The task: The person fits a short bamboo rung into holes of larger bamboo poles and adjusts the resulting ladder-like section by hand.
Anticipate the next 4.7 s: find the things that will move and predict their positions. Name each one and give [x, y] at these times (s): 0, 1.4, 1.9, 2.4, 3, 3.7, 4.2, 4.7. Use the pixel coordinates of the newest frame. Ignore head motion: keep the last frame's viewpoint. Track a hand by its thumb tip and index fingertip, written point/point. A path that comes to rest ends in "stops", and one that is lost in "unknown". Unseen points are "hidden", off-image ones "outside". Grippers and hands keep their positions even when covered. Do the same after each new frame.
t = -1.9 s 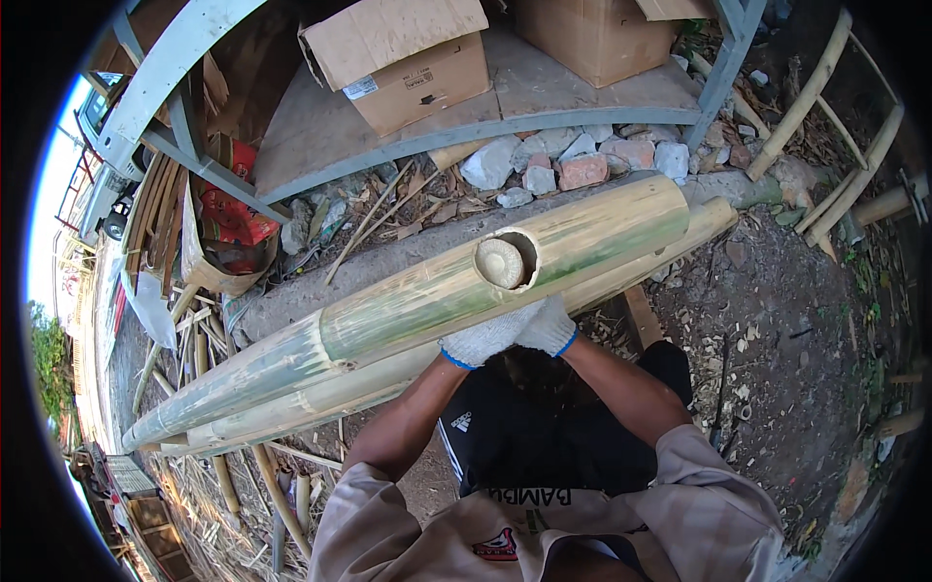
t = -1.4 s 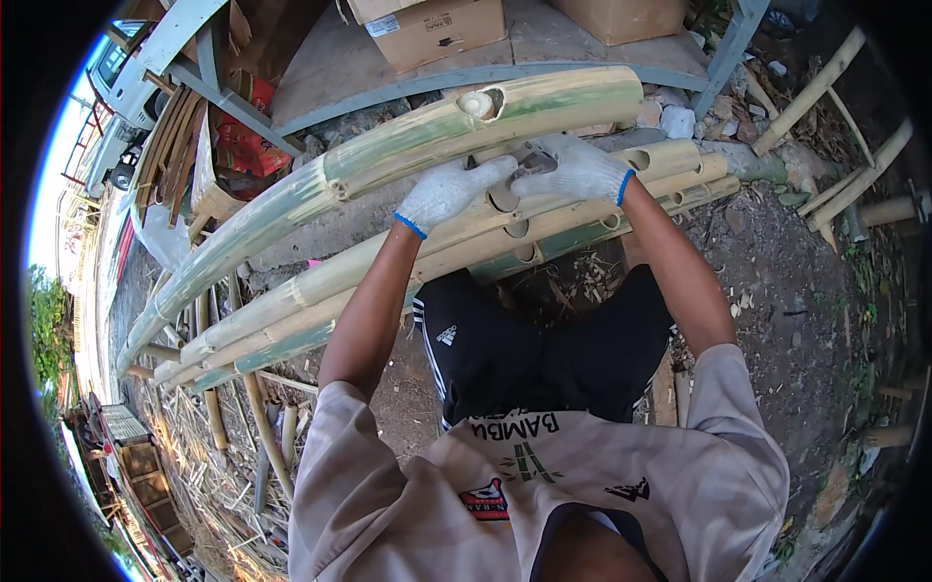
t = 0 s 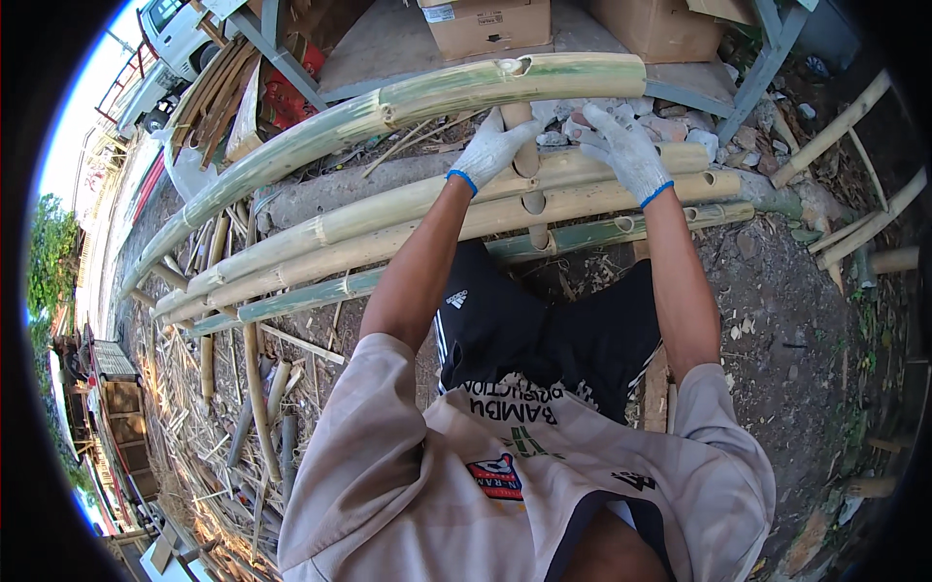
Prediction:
ladder-like bamboo pole frame: [357, 218] [324, 227] [325, 223] [337, 223] [347, 216] [327, 230] [325, 230] [317, 234]
short bamboo rung: [526, 160] [521, 147] [527, 140] [511, 152] [525, 153] [527, 155] [526, 151] [520, 154]
left hand: [546, 120]/[532, 107] [467, 192]/[450, 152] [469, 189]/[452, 155] [459, 196]/[442, 158] [464, 199]/[447, 161] [468, 200]/[448, 165] [469, 208]/[442, 171] [469, 241]/[435, 218]
right hand: [590, 108]/[585, 104] [503, 105]/[509, 99] [509, 99]/[519, 93] [495, 110]/[511, 98] [496, 115]/[512, 98] [506, 113]/[519, 110] stops

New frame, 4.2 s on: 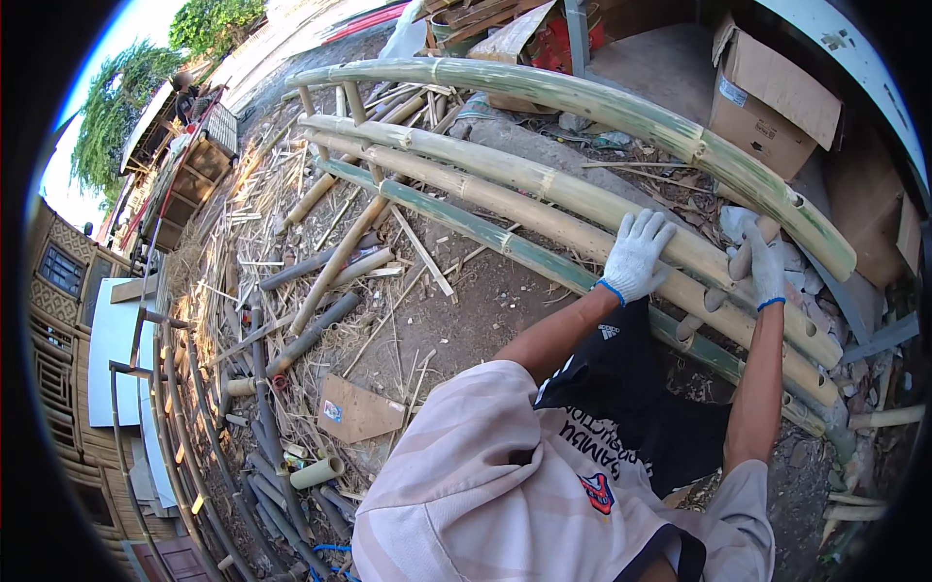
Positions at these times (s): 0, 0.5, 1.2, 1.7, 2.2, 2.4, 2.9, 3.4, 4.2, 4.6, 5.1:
ladder-like bamboo pole frame: [542, 185] [532, 182] [601, 200] [604, 200] [610, 196] [624, 196] [622, 194] [609, 206] [590, 202] [597, 198] [598, 200]
short bamboo rung: [740, 263] [733, 261] [749, 263] [752, 252] [752, 262] [752, 262] [759, 249] [751, 272] [744, 260] [744, 260] [739, 252]
left hand: [666, 267]/[672, 224] [646, 292]/[636, 253] [737, 236]/[734, 211] [731, 208]/[736, 204] [695, 152]/[699, 137] [732, 200]/[729, 175] [769, 253]/[759, 228] [773, 249]/[767, 235] [756, 205]/[749, 201] [758, 190]/[761, 192] [766, 189]/[760, 179]
right hand: [748, 216]/[751, 222] [744, 217]/[749, 222] [736, 221]/[750, 221] [732, 223]/[747, 226] [818, 284]/[810, 246] [840, 280]/[837, 248] [836, 291]/[841, 253] [802, 270]/[786, 251] [745, 241]/[748, 233] [751, 256]/[756, 240] [713, 336]/[713, 332]

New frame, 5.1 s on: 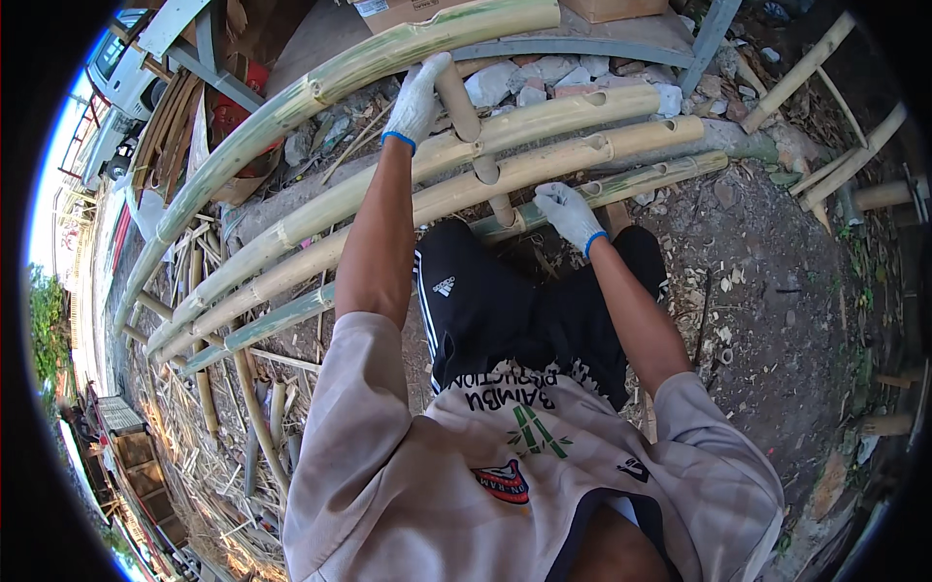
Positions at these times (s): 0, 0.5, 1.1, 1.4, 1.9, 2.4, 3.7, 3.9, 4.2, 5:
ladder-like bamboo pole frame: [328, 211] [320, 210] [314, 216] [317, 215] [315, 216] [318, 215] [309, 244] [306, 245] [323, 231] [342, 210]
short bamboo rung: [465, 122] [467, 120] [465, 120] [467, 121] [468, 123] [471, 123] [486, 127] [496, 129] [507, 127] [486, 122]
left hand: [442, 52]/[441, 49] [464, 58]/[450, 56] [464, 59]/[447, 57] [466, 60]/[451, 59] [467, 62]/[446, 56] [471, 63]/[451, 57] [517, 123]/[479, 106] [522, 121]/[495, 111] [526, 131]/[514, 136] [510, 202]/[505, 163]
right hand: [536, 196]/[536, 191] [525, 257]/[529, 255] [523, 265]/[527, 260] [524, 266]/[527, 261] [525, 266]/[528, 261] [525, 266]/[528, 261] [489, 101]/[469, 90] [493, 99]/[485, 95] [499, 118]/[493, 107] [456, 156]/[468, 134]

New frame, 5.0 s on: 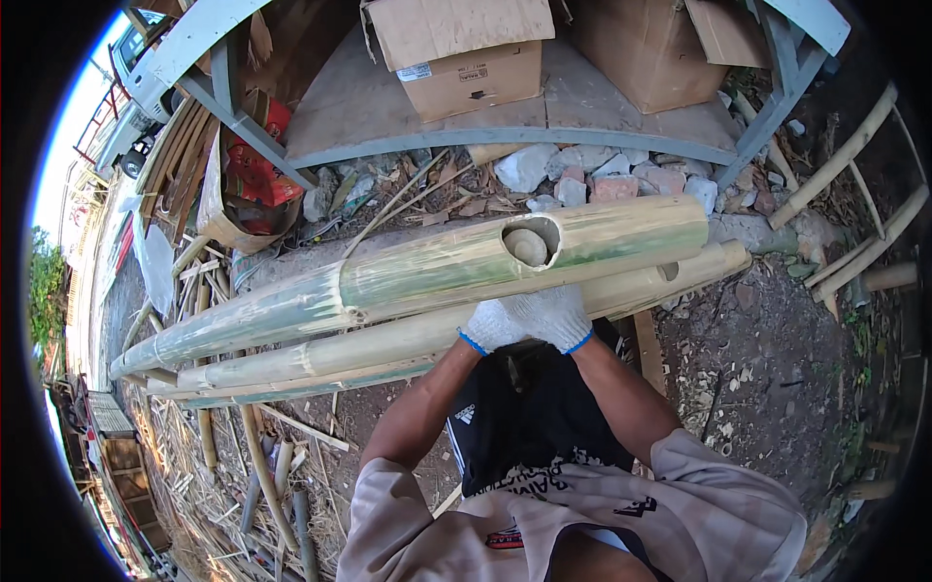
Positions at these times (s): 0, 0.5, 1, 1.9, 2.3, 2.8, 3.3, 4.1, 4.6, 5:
ladder-like bamboo pole frame: [364, 332] [367, 332] [355, 328] [348, 335] [359, 348] [351, 365] [363, 349] [361, 350] [374, 324] [420, 315]
short bamboo rung: [527, 250] [511, 253] [495, 246] [473, 289] [500, 261] [524, 299] [527, 286] [529, 280] [544, 277] [496, 277]
left hand: [541, 327]/[538, 279] [543, 312]/[529, 280] [493, 292]/[476, 246] [523, 319]/[520, 289] [539, 299]/[523, 275] [554, 266]/[530, 239] [554, 234]/[532, 214] [550, 212]/[529, 190] [512, 207]/[490, 195] [489, 220]/[480, 211]
right hand: [493, 292]/[506, 263] [500, 302]/[494, 277] [484, 290]/[501, 272] [477, 336]/[485, 287] [537, 291]/[533, 264] [658, 205]/[621, 169] [602, 229]/[590, 227] [570, 277]/[579, 256] [498, 319]/[510, 290] [490, 320]/[497, 295]

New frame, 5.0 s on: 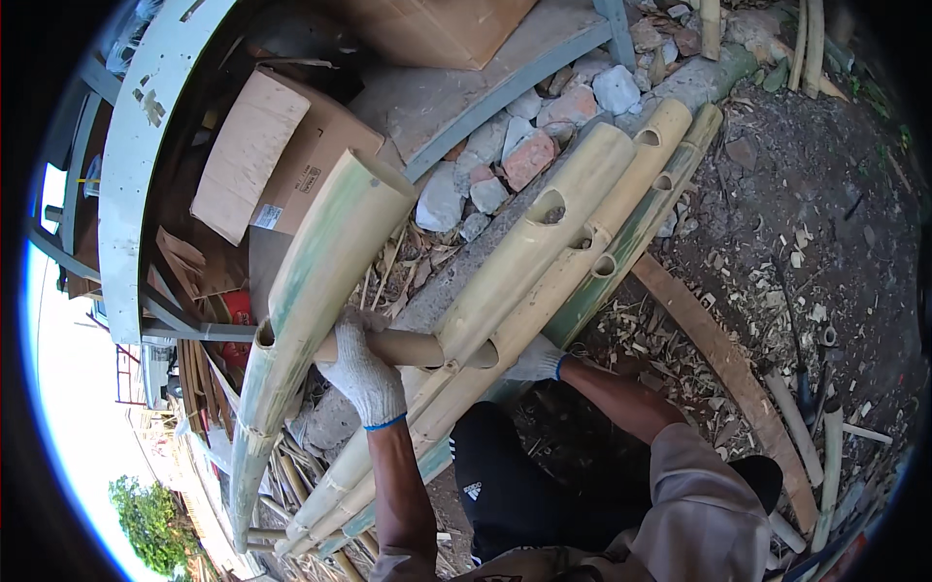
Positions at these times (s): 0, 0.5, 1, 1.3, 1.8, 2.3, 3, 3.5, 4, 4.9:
ladder-like bamboo pole frame: [393, 407] [406, 407] [416, 405] [423, 400] [371, 441] [360, 446] [388, 459] [357, 467] [363, 457] [361, 452]
short bamboo rung: [405, 348] [401, 338] [401, 361] [405, 356] [394, 356] [394, 346] [490, 373] [378, 362] [400, 332] [403, 339]
left hand: [357, 305]/[349, 301] [341, 290]/[332, 288] [376, 325]/[377, 332] [379, 322]/[372, 330] [391, 324]/[382, 321] [396, 316]/[385, 315] [524, 391]/[502, 358] [445, 355]/[439, 344] [401, 297]/[395, 305] [401, 310]/[395, 310]
right hand: [493, 363]/[490, 334] [491, 359]/[491, 334] [491, 370]/[487, 338] [492, 368]/[492, 337] [504, 376]/[492, 347] [494, 358]/[490, 327] [537, 377]/[541, 351] [521, 376]/[519, 333] [522, 365]/[504, 347] [516, 371]/[523, 347]

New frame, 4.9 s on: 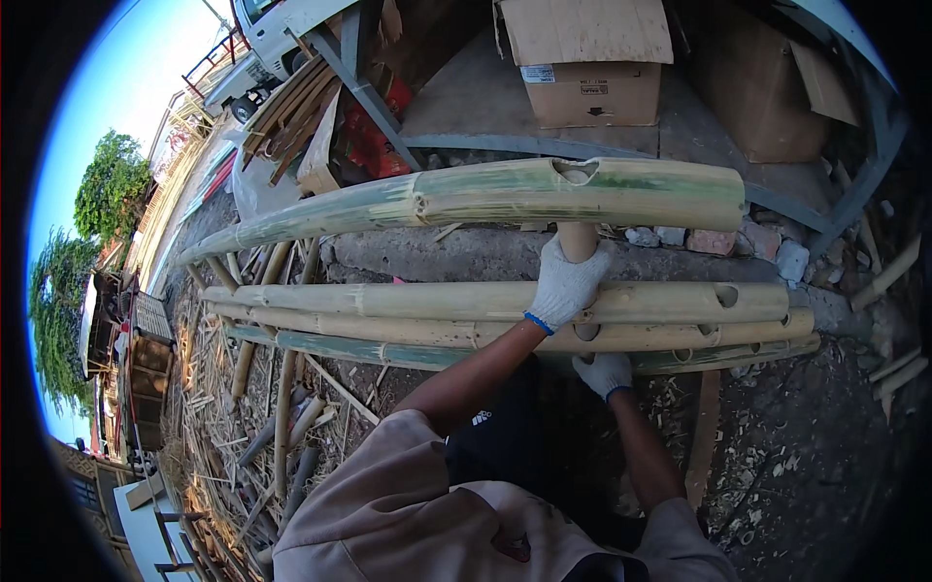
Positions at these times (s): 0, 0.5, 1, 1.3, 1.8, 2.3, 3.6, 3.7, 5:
ladder-like bamboo pole frame: [415, 300] [414, 317] [390, 313] [364, 319] [357, 293] [295, 316] [357, 309] [360, 307] [350, 289]
short bamboo rung: [580, 262] [604, 313] [638, 280] [630, 289] hidden hidden [585, 286] [588, 284] [565, 239]
left hand: [606, 245]/[593, 239] [628, 283]/[630, 251] [656, 284]/[651, 238] [646, 300]/[646, 245] [371, 329]/[388, 328] [242, 294]/[263, 318] [219, 292]/[240, 308] [219, 291]/[239, 307] [224, 280]/[242, 297]
right hand: [575, 354]/[592, 344] [580, 270]/[593, 189] [614, 266]/[607, 192] [611, 275]/[599, 197] [629, 307]/[623, 221] [678, 378]/[720, 323] [737, 352]/[735, 397] [737, 349]/[735, 394] [743, 292]/[748, 341]

